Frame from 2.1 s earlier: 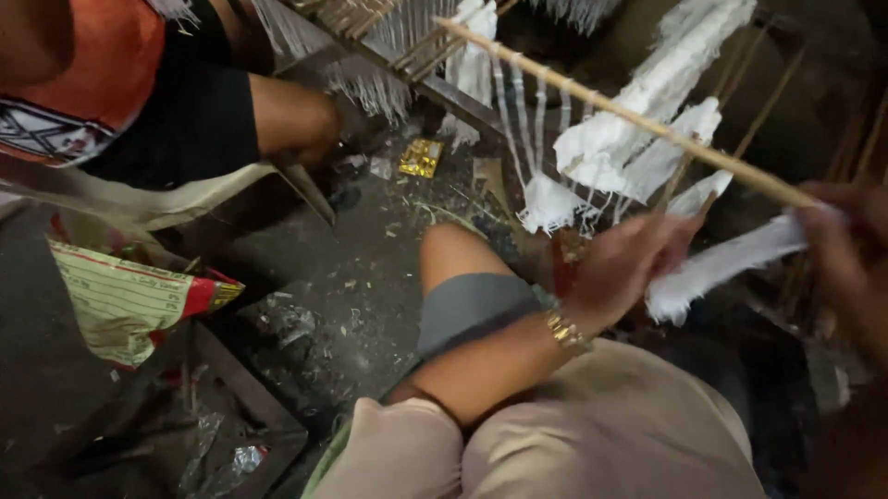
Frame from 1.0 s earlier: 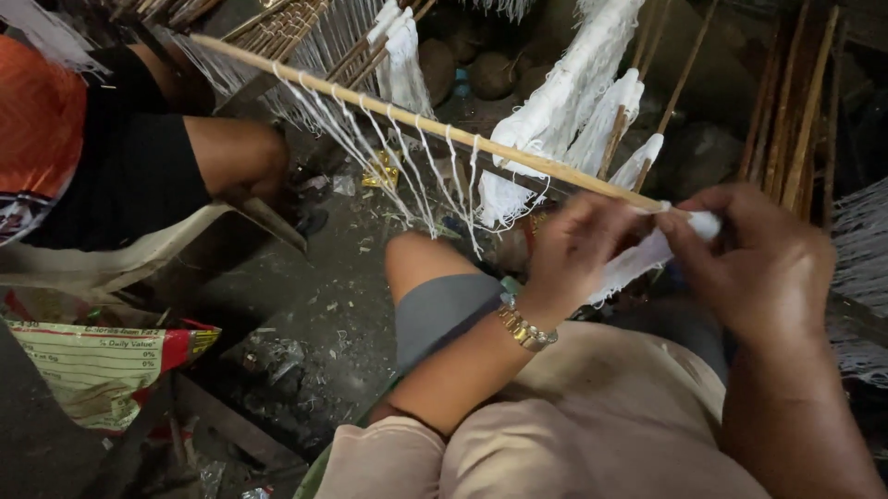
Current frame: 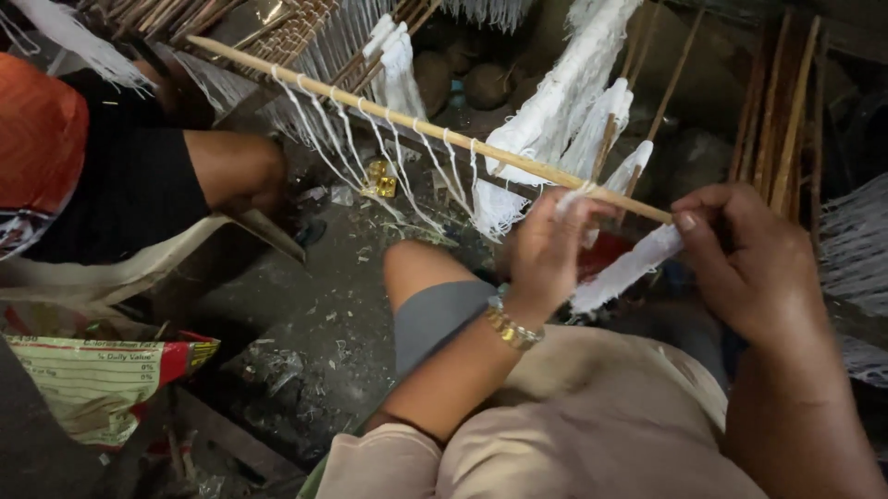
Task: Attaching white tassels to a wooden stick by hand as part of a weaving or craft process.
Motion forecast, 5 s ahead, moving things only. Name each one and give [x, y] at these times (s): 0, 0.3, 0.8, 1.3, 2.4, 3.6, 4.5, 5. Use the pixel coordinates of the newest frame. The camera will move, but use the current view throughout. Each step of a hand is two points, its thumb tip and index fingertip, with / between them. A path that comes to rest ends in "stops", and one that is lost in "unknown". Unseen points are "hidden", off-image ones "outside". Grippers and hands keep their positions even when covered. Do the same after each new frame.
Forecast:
light wooden stick with white strings: [447, 136] [436, 137] [456, 145] [439, 118] [584, 71] [414, 127] [424, 137] [413, 149]
bundle of white strings: [631, 263] [641, 249] [647, 258] [639, 265] [678, 223] [630, 253] [824, 224] [824, 224]
left hand: [580, 209]/[598, 208] [625, 228]/[638, 227] [551, 195]/[569, 194] [562, 189]/[567, 225] [559, 215]/[569, 225] [616, 207]/[631, 198] [576, 206]/[594, 204] [626, 231]/[626, 233]
right hand: [689, 218]/[685, 207] [675, 222]/[679, 212] [690, 224]/[690, 210] [681, 221]/[685, 213] [757, 140]/[750, 144] [649, 228]/[654, 209] [718, 222]/[700, 209] [664, 226]/[673, 204]

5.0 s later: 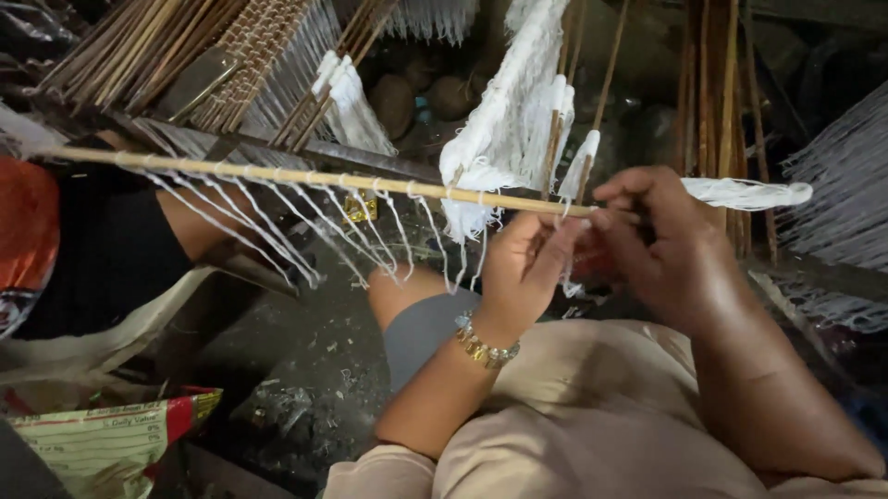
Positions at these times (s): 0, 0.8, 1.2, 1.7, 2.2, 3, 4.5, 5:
light wooden stick with white strings: [354, 182] [315, 165] [373, 123] outside outside outside outside outside
bundle of white strings: [735, 194] [735, 194] [735, 194] [735, 194] [735, 194] [735, 194] [758, 178] [653, 262]
thin brown wooden stick: [760, 139] [760, 139] [760, 139] [760, 139] [760, 139] [760, 139] [760, 139] [789, 111]
left hand: [568, 227]/[572, 228] [560, 210]/[563, 223] [547, 203]/[562, 231] [534, 271]/[541, 288] [532, 273]/[537, 287] [532, 272]/[537, 285] [600, 281]/[599, 256] [636, 267]/[640, 248]
right hand: [605, 216]/[610, 194] [647, 214]/[603, 194] [697, 192]/[662, 168] unknown

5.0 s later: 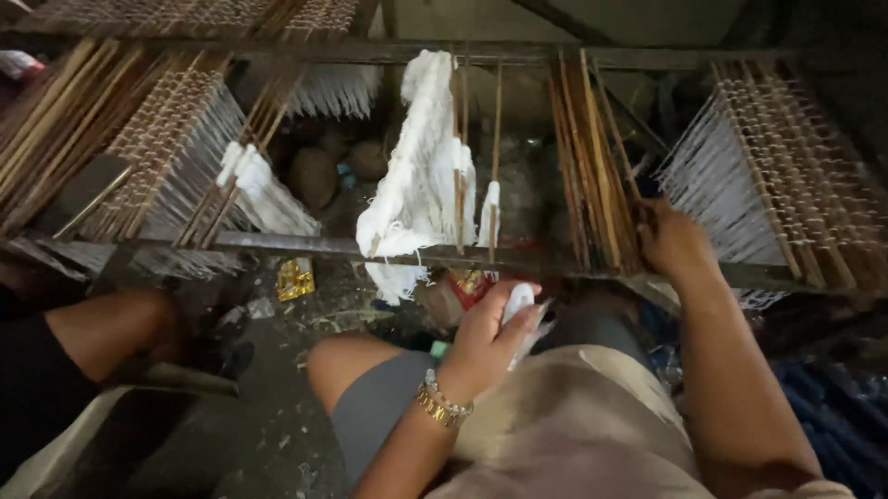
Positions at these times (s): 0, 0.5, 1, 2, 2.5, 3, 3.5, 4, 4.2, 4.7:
bundle of white strings: [522, 316] [473, 293] [452, 292] [432, 313] [477, 302] [471, 296] [494, 308] [489, 301] [492, 301] [507, 304]
thin brown wooden stick: [622, 155] [585, 279] [629, 374] [321, 268] [456, 270] [486, 255] [488, 268] [484, 263] [485, 261] [496, 263]
left hand: [533, 308]/[534, 289] [482, 277]/[485, 256] [469, 279]/[476, 250] [402, 269]/[397, 254] [426, 271]/[447, 263] [489, 280]/[496, 269] [490, 284]/[493, 283] [495, 284]/[500, 268] [446, 276]/[460, 297] [478, 276]/[483, 271]
right hand: [637, 219]/[645, 195] [595, 271]/[592, 287] [541, 312]/[549, 322] [619, 293]/[611, 270] [515, 281]/[502, 265] [524, 261]/[524, 250] [529, 271]/[552, 259] [510, 266]/[535, 254] [514, 259]/[546, 250] [539, 259]/[534, 254]

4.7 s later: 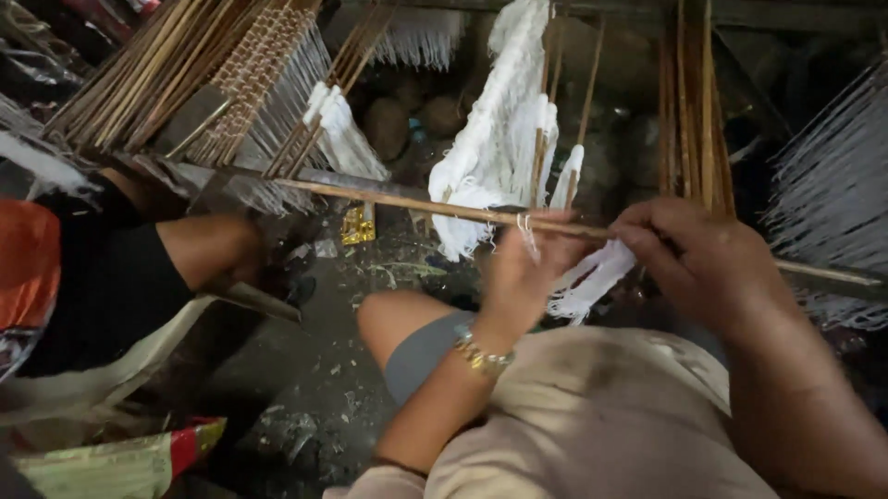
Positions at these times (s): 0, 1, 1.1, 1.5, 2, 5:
bundle of white strings: [594, 274] [610, 282] [618, 281] [618, 282] [624, 279] [650, 263]
thin brown wooden stick: [583, 231] [608, 243] [608, 237] [604, 230] [589, 235] [596, 198]
left hand: [557, 244]/[562, 240] [577, 256]/[588, 270] [569, 250]/[587, 244] [567, 253]/[579, 240] [529, 234]/[549, 255] [598, 233]/[620, 207]
right hand: [628, 234]/[621, 230] [629, 253]/[636, 237] [638, 250]/[640, 234] [635, 246]/[642, 221] [636, 251]/[625, 237] [665, 236]/[663, 217]

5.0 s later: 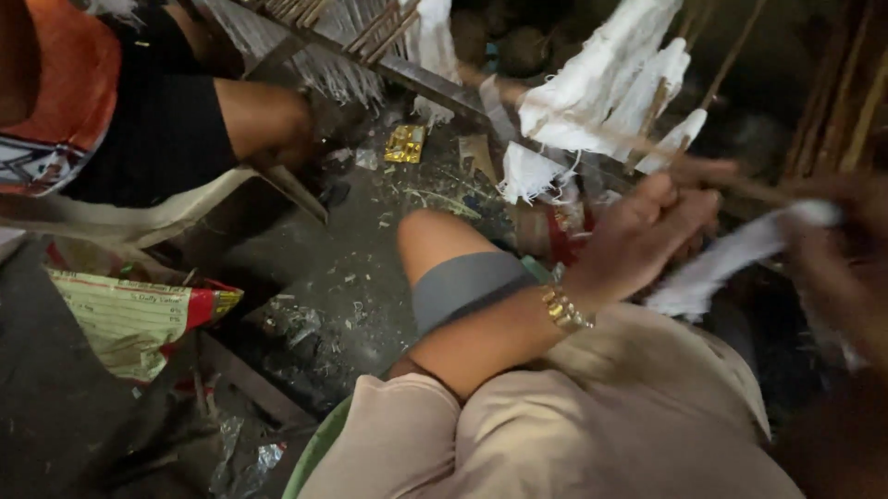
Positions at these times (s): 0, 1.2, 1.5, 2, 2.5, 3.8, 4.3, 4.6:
bundle of white strings: [735, 252] [696, 259] [661, 259] [680, 256] [675, 258] [684, 260] [683, 264] [690, 258]
thin brown wooden stick: [701, 169] [685, 187] [657, 204] [618, 184] [601, 167] [612, 185] [612, 176] [599, 180]
left hand: [701, 203]/[730, 183] [621, 210]/[648, 199] [617, 186]/[645, 185] [665, 226]/[672, 228] [645, 209]/[658, 214] [679, 230]/[687, 233] [656, 221]/[663, 214] [700, 257]/[691, 242]
right hand: [767, 227]/[770, 207] [753, 226]/[754, 202] [722, 236]/[716, 220] [711, 228]/[732, 221] [728, 228]/[731, 218] [731, 228]/[731, 223] [727, 237]/[734, 217] [716, 234]/[731, 219]

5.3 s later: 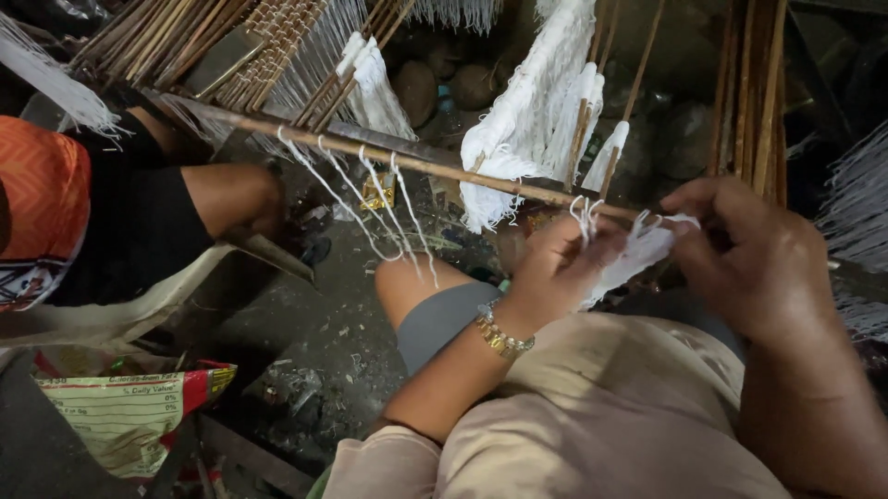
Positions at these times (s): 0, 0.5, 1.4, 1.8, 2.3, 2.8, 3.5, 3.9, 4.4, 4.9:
bundle of white strings: [638, 254] [635, 261] [637, 260] [631, 264] [643, 257] [643, 256] [682, 217] [689, 215] [609, 259] [618, 252]
thin brown wooden stick: [534, 194] [533, 189] [535, 185] [539, 183] [547, 188] [535, 176] [583, 140] [600, 102] [518, 192] [473, 162]
left hand: [616, 242]/[621, 238] [614, 240]/[617, 235] [622, 250]/[628, 235] [579, 223]/[591, 203] [564, 220]/[549, 219] [538, 200]/[564, 216] [457, 182]/[475, 206] [541, 229]/[542, 265] [605, 214]/[612, 194] [608, 220]/[609, 212]
right hand: [683, 227]/[675, 204] [647, 221]/[679, 223] [653, 226]/[671, 213] [662, 219]/[675, 216] [658, 211]/[673, 212] [662, 210]/[673, 205] [712, 155]/[708, 160] [717, 152]/[717, 153] [677, 200]/[656, 186] [655, 209]/[654, 193]

